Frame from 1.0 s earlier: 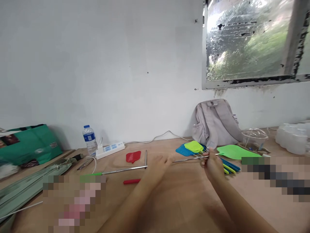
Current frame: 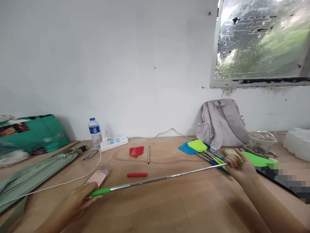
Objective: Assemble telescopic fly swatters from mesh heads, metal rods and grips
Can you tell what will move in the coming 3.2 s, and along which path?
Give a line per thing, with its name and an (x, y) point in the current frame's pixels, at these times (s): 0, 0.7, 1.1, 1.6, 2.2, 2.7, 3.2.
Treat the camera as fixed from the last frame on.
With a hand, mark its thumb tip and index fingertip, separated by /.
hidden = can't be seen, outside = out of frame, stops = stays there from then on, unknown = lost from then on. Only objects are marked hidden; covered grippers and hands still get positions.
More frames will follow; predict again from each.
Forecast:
green telescopic fly swatter: (179, 175) (182, 168) (165, 161) (167, 171) (168, 176) (178, 171) (186, 147)
right hand: (235, 151)/(243, 160) (234, 146)/(235, 156) (254, 167)/(224, 153) (228, 159)/(225, 155) (218, 166)/(212, 159) (203, 172)/(196, 165) (223, 138)/(211, 145)

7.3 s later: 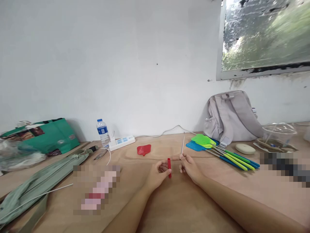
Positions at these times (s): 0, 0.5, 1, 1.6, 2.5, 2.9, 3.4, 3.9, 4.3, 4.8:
red handle grip: (170, 168) (172, 166) (175, 167) (175, 169) (176, 165) (172, 167) (170, 168) (170, 167) (170, 168) (171, 165)
telescopic metal rod: (183, 148) (194, 153) (197, 150) (197, 149) (177, 138) (170, 145) (170, 147) (170, 147) stops
left hand: (172, 171)/(171, 165) (172, 176)/(174, 175) (173, 177)/(177, 175) (173, 176)/(178, 174) (177, 175)/(178, 174) (172, 175)/(171, 169) (133, 164)/(125, 162) (141, 165)/(134, 157) (157, 169)/(155, 161) (173, 168)/(172, 169)
right hand: (180, 153)/(178, 157) (182, 158)/(181, 157) (182, 158)/(182, 157) (182, 157)/(182, 157) (172, 150)/(174, 150) (166, 131)/(168, 134) (163, 140)/(171, 145) (168, 136)/(172, 146) (168, 137)/(173, 148) (172, 136)/(174, 150)

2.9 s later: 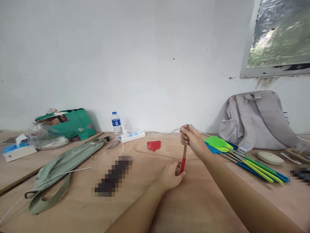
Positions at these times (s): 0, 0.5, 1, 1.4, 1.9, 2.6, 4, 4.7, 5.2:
red handle grip: (183, 166) (182, 166) (182, 165) (182, 166) (183, 163) (180, 167) (186, 162) (195, 172) (201, 169)
telescopic metal rod: (186, 142) (183, 145) (184, 145) (184, 145) (186, 147) (179, 151) (176, 152) (178, 166) (184, 164)
red mesh swatter head: (154, 145) (154, 145) (154, 145) (154, 145) (154, 145) (154, 145) (158, 148) (162, 152) (167, 156)
left hand: (183, 174)/(182, 167) (143, 157)/(136, 154) (151, 159)/(145, 151) (167, 165)/(165, 157) (185, 167)/(183, 168) (181, 166)/(181, 167) (160, 160)/(161, 153) (160, 162)/(163, 156) (163, 164)/(168, 160)
right hand: (181, 128)/(183, 131) (177, 137)/(184, 143) (182, 133)/(186, 144) (182, 134)/(186, 146) (186, 134)/(188, 148) (181, 140)/(179, 152) (184, 166)/(182, 161) (196, 175)/(190, 171) (201, 172)/(196, 169)

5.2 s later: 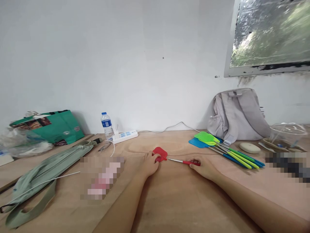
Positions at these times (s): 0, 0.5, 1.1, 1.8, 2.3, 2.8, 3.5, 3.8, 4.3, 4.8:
red handle grip: (191, 163) (191, 165) (189, 172) (190, 166) (191, 165) (190, 165) (192, 160) (196, 162) stops
telescopic metal rod: (175, 161) (175, 161) (175, 162) (176, 161) (175, 161) (175, 161) (176, 159) (179, 162) (183, 162) (182, 161)
red mesh swatter head: (159, 154) (160, 155) (160, 155) (160, 155) (159, 155) (158, 156) (155, 156) (158, 161) (162, 161) (160, 160)
left hand: (156, 162)/(161, 158) (159, 161)/(162, 157) (162, 161)/(162, 158) (157, 157)/(156, 151) (152, 156)/(150, 149) (155, 158)/(151, 150) (156, 156)/(155, 152) (162, 163)/(162, 157) (167, 163)/(165, 158) (166, 161)/(163, 156)
right hand: (192, 166)/(187, 164) (192, 167)/(187, 165) (189, 174)/(186, 171) (190, 165)/(186, 164) (191, 168)/(186, 164) (191, 167)/(186, 164) (192, 162)/(187, 160) (193, 165)/(190, 162) stops

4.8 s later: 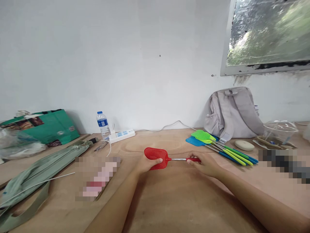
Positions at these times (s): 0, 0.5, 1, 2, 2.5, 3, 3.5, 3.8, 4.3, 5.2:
red handle grip: (193, 160) (190, 164) (187, 166) hidden hidden hidden (195, 154) (211, 171) (215, 163) (218, 158)
telescopic metal rod: (179, 159) (178, 161) (175, 163) (164, 158) (164, 154) (161, 150) (156, 153) (157, 157) (159, 157) (156, 153)
red mesh swatter head: (156, 159) (162, 156) (151, 157) (130, 155) (125, 154) (106, 152) (104, 149) (103, 143) (100, 149) (88, 149)
left hand: (163, 160)/(160, 155) (164, 157)/(166, 149) (171, 164)/(173, 163) (168, 161)/(175, 158) (162, 157)/(169, 154) (146, 152)/(149, 151) (149, 155)/(151, 154) (165, 161)/(168, 157) (167, 161)/(167, 161) (153, 155)/(152, 158)
right hand: (189, 162)/(188, 161) (184, 164)/(183, 165) (182, 166)/(180, 166) unknown

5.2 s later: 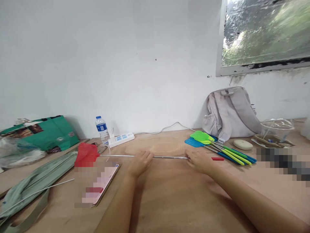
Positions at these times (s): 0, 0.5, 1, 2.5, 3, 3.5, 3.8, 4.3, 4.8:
red handle grip: (217, 159) (221, 153) (228, 150) (244, 148) (239, 148) (227, 147) (218, 151) (207, 155) (193, 163)
telescopic metal rod: (155, 157) (154, 156) (157, 155) (179, 151) (180, 152) (176, 153) (172, 154) (169, 156) (168, 158)
red mesh swatter head: (87, 155) (80, 158) (76, 160) (100, 156) (108, 156) (114, 160) (114, 160) (122, 159) (130, 149)
left hand: (152, 158)/(151, 161) (145, 156)/(145, 160) (142, 155)/(142, 159) (106, 151)/(112, 146) (115, 152)/(118, 144) (119, 156)/(124, 149) (120, 156)/(124, 149) (127, 155)/(131, 149) (140, 146)/(144, 141)
right hand: (188, 160)/(186, 159) (193, 155)/(193, 156) (200, 153)/(200, 155) (234, 149)/(244, 153) (226, 149)/(238, 153) (216, 149)/(227, 153) (212, 153)/(219, 156) (202, 157)/(207, 161) (188, 168)/(193, 171)

